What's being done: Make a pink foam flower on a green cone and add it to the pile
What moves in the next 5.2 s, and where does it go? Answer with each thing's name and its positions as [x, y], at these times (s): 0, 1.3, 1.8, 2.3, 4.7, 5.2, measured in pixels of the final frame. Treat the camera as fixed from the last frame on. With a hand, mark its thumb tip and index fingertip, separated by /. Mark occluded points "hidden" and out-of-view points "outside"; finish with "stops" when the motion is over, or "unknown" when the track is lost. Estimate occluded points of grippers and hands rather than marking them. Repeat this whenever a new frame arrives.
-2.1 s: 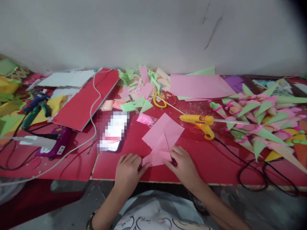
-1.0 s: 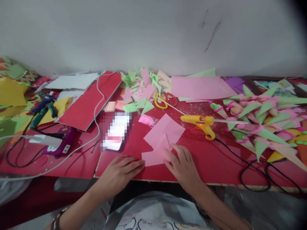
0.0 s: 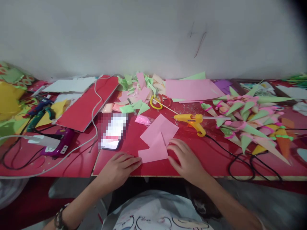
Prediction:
creased pink paper square: [154, 151] [172, 151] [170, 152] [171, 150] [159, 150] [156, 144]
left hand: [130, 168]/[142, 164] [166, 155]/[163, 141] [166, 154]/[164, 139] [166, 154]/[166, 139] unknown
right hand: [171, 157]/[166, 150] [173, 141]/[170, 139] [173, 146]/[169, 145] [173, 151]/[173, 146] [142, 122]/[137, 118] [159, 157]/[159, 141]

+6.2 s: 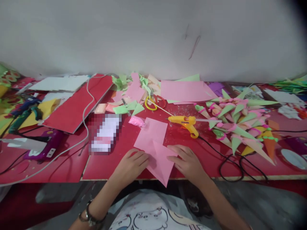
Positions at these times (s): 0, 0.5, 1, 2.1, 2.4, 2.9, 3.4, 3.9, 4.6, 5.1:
creased pink paper square: [159, 160] [154, 155] [154, 152] [152, 154] [151, 154] [156, 155] [155, 154] [156, 154] [156, 147] [157, 150]
left hand: [147, 163]/[149, 162] [145, 165]/[148, 162] [145, 155]/[140, 162] [138, 161]/[146, 154] [138, 161]/[145, 154] [137, 160]/[148, 157] [137, 164]/[149, 156] [150, 161]/[155, 140] [150, 151]/[151, 150] [147, 145]/[146, 148]
right hand: [174, 158]/[167, 158] [165, 160]/[162, 162] [163, 152]/[170, 160] [162, 155]/[150, 151] [159, 163]/[146, 162] [180, 169]/[167, 162] [166, 163]/[160, 151] [163, 161]/[155, 147] [159, 143]/[156, 135] [159, 146]/[155, 142]

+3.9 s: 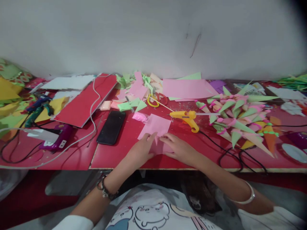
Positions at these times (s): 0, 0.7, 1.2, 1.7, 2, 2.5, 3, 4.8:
creased pink paper square: [158, 145] [158, 137] [159, 139] [154, 149] [153, 152] [155, 148] [153, 133] [149, 140]
left hand: [152, 153]/[157, 134] [153, 142]/[153, 142] [150, 136]/[148, 139] [148, 142]/[148, 146] [150, 143]/[150, 148] [146, 140]/[143, 146] [145, 137]/[151, 142] [139, 142]/[141, 143]
right hand: [164, 152]/[157, 140] [161, 134]/[158, 128] [161, 136]/[157, 133] [172, 137]/[173, 143] [160, 146]/[163, 151] [168, 141]/[176, 154] [172, 131]/[174, 141] unknown

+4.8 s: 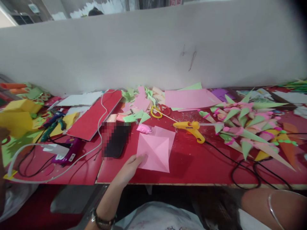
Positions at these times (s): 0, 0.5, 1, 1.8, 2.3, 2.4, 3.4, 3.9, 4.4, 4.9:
creased pink paper square: [154, 152] [156, 150] [158, 144] [155, 132] [155, 129] [156, 129] [156, 135] [156, 136] [153, 135] [153, 137]
left hand: [144, 154]/[146, 155] [146, 153]/[148, 152] [150, 145]/[150, 149] [150, 132]/[150, 131] [154, 132]/[153, 139] [155, 132]/[155, 138] [158, 140]/[158, 142] [160, 146]/[160, 137] [155, 137]/[156, 141] [156, 138]/[159, 144]

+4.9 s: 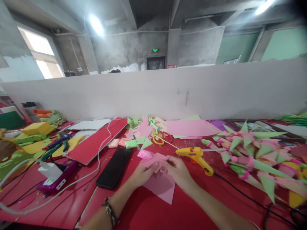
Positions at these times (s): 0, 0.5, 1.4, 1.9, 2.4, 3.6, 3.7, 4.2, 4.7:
creased pink paper square: [155, 162] [153, 161] [154, 161] [156, 162] [157, 163] [156, 163] [157, 163] [161, 164] [161, 166]
left hand: [158, 163]/[162, 173] [158, 161]/[158, 172] [159, 159]/[160, 175] [161, 163]/[154, 175] [161, 162]/[153, 173] [153, 157]/[150, 170] [152, 157]/[151, 170] [157, 160]/[155, 175] [159, 160]/[153, 174]
right hand: [160, 160]/[161, 165] [162, 157]/[163, 168] [163, 159]/[164, 169] [164, 159]/[169, 172] [164, 159]/[169, 170] [157, 177]/[154, 159] [159, 174]/[155, 164] [160, 165]/[164, 170] [164, 162]/[164, 149]

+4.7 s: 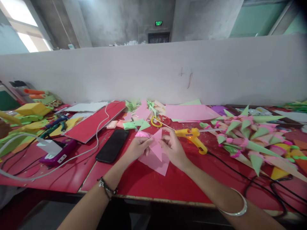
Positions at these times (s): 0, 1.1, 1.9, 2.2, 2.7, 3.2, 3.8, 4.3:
creased pink paper square: [156, 144] [158, 140] [155, 142] [150, 147] [147, 146] [142, 139] stops
flat pink paper square: [157, 160] [157, 160] [157, 160] [157, 160] [157, 160] [161, 173] [166, 175] [164, 173]
left hand: [154, 139]/[148, 151] [158, 143]/[155, 155] [155, 141]/[150, 149] [153, 139]/[150, 143] [147, 134]/[141, 143] [135, 132]/[134, 131] [156, 208]/[165, 174] [158, 205]/[167, 176]
right hand: [160, 140]/[161, 129] [159, 139]/[164, 135] [156, 142]/[160, 152] [152, 147]/[159, 156] [152, 154]/[153, 158] [165, 208]/[157, 181] [178, 204]/[173, 180] [177, 202]/[173, 178]

